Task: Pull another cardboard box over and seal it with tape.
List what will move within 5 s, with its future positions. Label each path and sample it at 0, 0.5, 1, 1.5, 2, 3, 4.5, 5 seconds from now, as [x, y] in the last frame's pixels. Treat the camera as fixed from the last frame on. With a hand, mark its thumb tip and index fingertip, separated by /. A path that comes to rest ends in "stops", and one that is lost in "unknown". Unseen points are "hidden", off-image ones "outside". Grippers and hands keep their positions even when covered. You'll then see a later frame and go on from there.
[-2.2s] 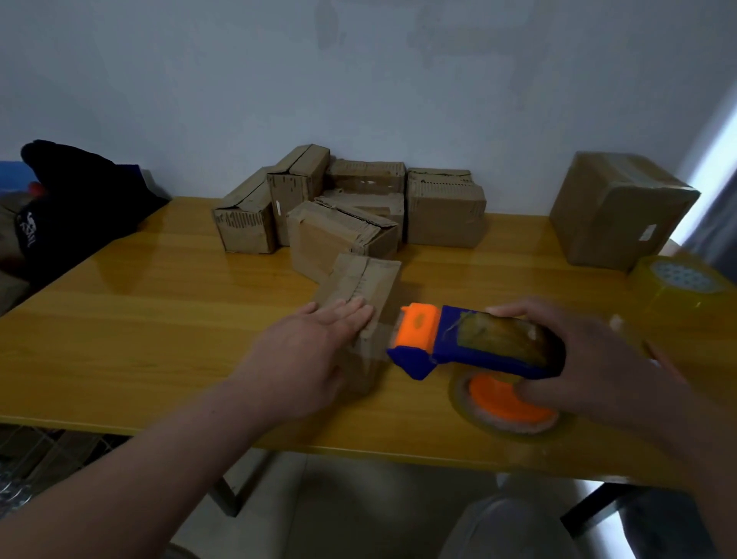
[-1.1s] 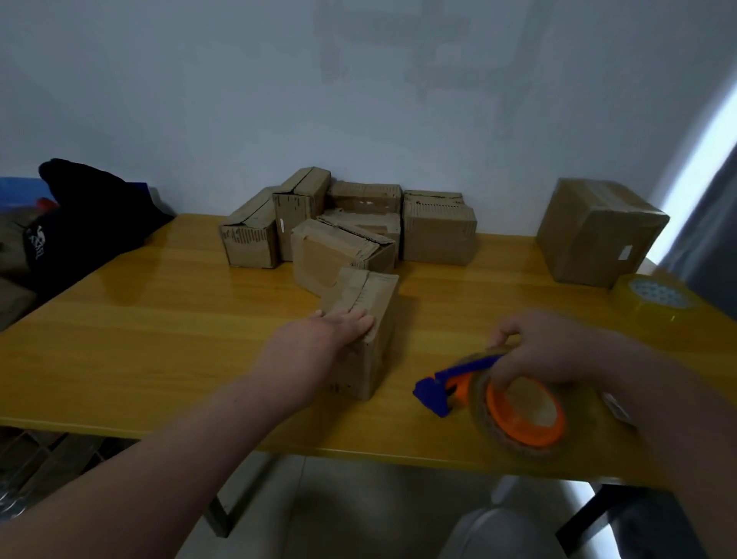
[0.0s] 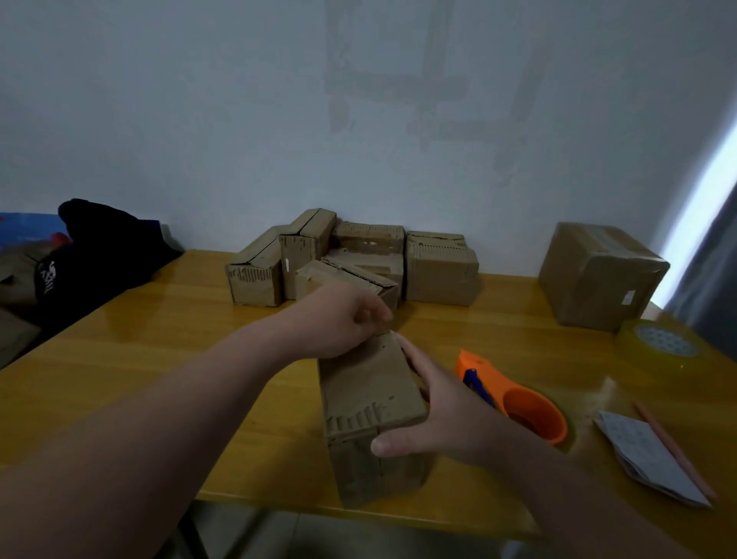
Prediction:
small taped cardboard box: [374, 417] [359, 423] [356, 419] [348, 412] [342, 413] [346, 412] [371, 386] [372, 379]
left hand: [374, 323]/[395, 318] [379, 323]/[386, 330] [368, 291]/[375, 301] [377, 410]/[383, 336] [359, 414]/[385, 343] [343, 345]/[353, 316] [325, 347]/[357, 365] [320, 343]/[356, 369]
right hand: [369, 456]/[383, 330] [352, 374]/[368, 335] [356, 368]/[358, 337] [390, 356]/[396, 331] [387, 357]/[379, 330] [382, 327]/[380, 343] [385, 475]/[349, 395] [350, 453]/[317, 386]

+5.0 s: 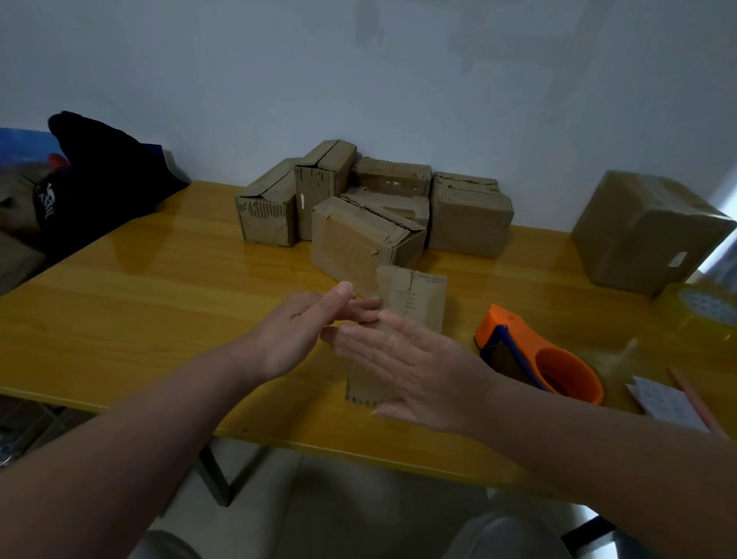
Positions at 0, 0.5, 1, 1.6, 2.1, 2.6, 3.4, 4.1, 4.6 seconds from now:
orange and blue tape dispenser: [539, 360] [539, 360] [539, 360] [523, 352] [525, 356] [536, 340] [544, 335] [526, 363] [513, 376]
small taped cardboard box: [397, 328] [399, 329] [399, 328] [401, 348] [401, 363] [390, 332] [383, 330] stops
left hand: [345, 286]/[381, 317] [353, 284]/[383, 317] [356, 280]/[382, 317] [423, 348]/[417, 272] [369, 331]/[463, 307] [391, 338]/[440, 308] [335, 286]/[335, 296] [326, 314]/[319, 339] [319, 324]/[325, 348]
right hand: [371, 403]/[339, 333] [372, 411]/[338, 341] [389, 412]/[345, 359] [527, 351]/[532, 325] [502, 364]/[529, 326] [544, 361]/[543, 306] [546, 373]/[541, 284] [537, 389]/[515, 324] [524, 403]/[503, 337]

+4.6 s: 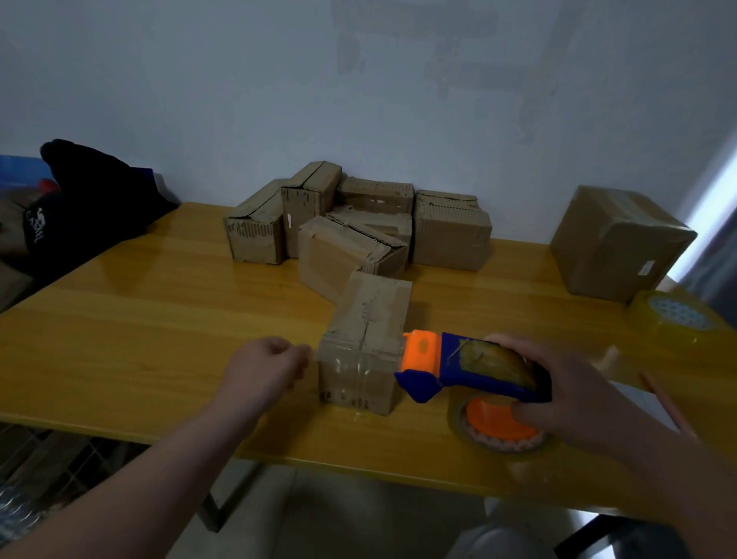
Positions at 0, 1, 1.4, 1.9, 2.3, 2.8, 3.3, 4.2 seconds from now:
orange and blue tape dispenser: [484, 383] [466, 392] [465, 394] [506, 403] [528, 409] [489, 406] [486, 411] [513, 360]
small taped cardboard box: [365, 342] [373, 334] [371, 325] [377, 331] [379, 334] [379, 334] [378, 336] [376, 341]
left hand: [304, 339]/[309, 362] [370, 388]/[376, 303] [378, 375]/[411, 310] [383, 353]/[410, 307] [384, 354]/[407, 310] [384, 356]/[409, 314] [385, 352]/[410, 312] [375, 337]/[394, 320]
right hand: [498, 409]/[475, 346] [482, 423]/[470, 345] [482, 425]/[469, 345] [513, 442]/[509, 350] [536, 452]/[529, 368] [484, 419]/[459, 344] [481, 396]/[455, 364] [493, 344]/[512, 316]

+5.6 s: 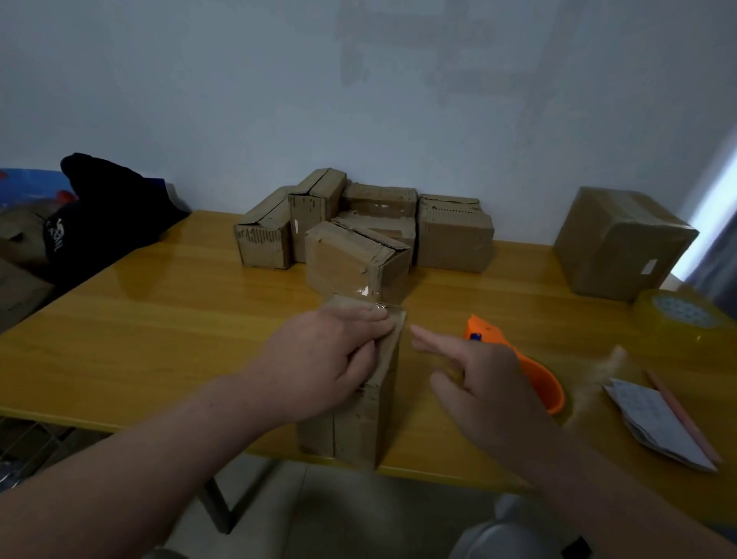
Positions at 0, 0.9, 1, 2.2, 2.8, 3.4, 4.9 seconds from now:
left hand: [380, 337]/[403, 311] [372, 349]/[385, 342] [372, 348]/[387, 341] [346, 318]/[336, 287] [348, 311]/[343, 274] [355, 317]/[369, 297] [351, 312]/[351, 326]
right hand: [430, 370]/[400, 315] [377, 305]/[372, 320] [378, 300]/[378, 318] [375, 373]/[384, 323] [360, 400]/[382, 327] [369, 400]/[384, 332] [397, 401]/[340, 288]

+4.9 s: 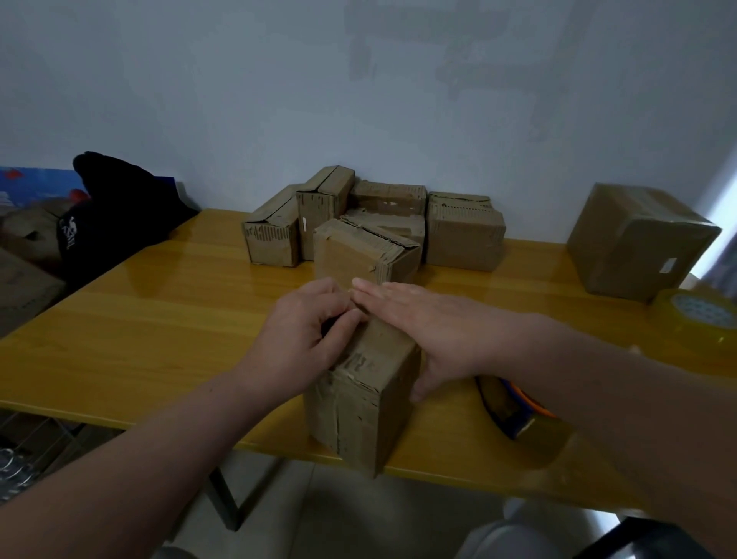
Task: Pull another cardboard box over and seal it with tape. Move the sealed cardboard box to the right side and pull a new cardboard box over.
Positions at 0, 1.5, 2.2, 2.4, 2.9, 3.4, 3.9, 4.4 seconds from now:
small taped cardboard box: [363, 386] [416, 277] [539, 224] [543, 232] [544, 233] [553, 230] [566, 237] [547, 237]
worn medium cardboard box: [365, 254] hidden [368, 271] [360, 275] [359, 274] [369, 271] stops
left hand: [360, 309]/[360, 324] [401, 280]/[400, 188] [440, 242]/[440, 213] [436, 250]/[428, 230] [437, 255]/[430, 240] [451, 255]/[443, 247] stops
right hand: [406, 401]/[349, 286] [432, 316]/[425, 199] [550, 234]/[540, 179] [562, 253]/[556, 188] [561, 252]/[557, 199] [574, 248]/[567, 195] [582, 251]/[588, 208] [563, 248]/[548, 207]

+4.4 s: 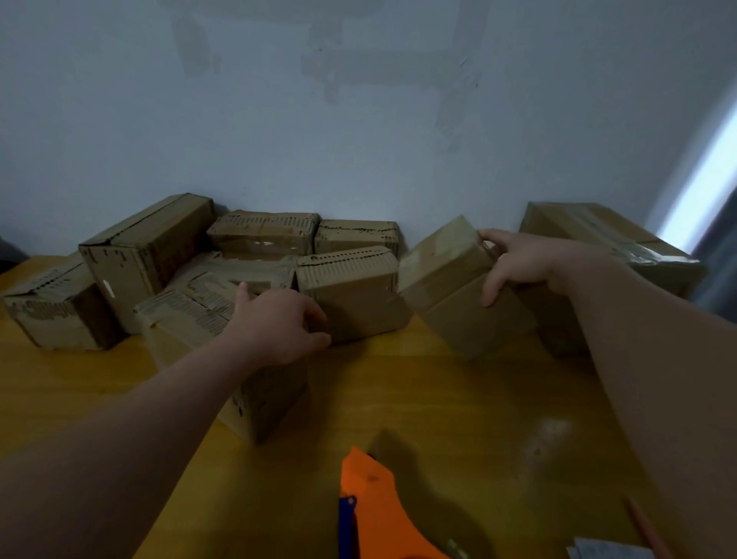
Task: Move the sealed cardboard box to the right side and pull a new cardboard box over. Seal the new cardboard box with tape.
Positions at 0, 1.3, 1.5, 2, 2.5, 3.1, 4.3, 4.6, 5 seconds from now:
orange and blue tape dispenser: [380, 516] [380, 516] [380, 516] [374, 535] [395, 460] [218, 480] [234, 498] [224, 504] [288, 517]
small taped cardboard box: [463, 286] [474, 270] stops
worn medium cardboard box: [225, 355] [199, 384] [186, 428] outside outside outside outside stops
left hand: [331, 326]/[327, 312] [315, 328]/[313, 329] [306, 346]/[307, 337] [159, 543]/[188, 387] outside/[125, 494] outside/[170, 515] outside/[21, 520] outside/[11, 541] outside
right hand: [480, 306]/[463, 242] [428, 296]/[420, 262] [400, 316]/[388, 284] outside [389, 527]/[391, 447] unknown

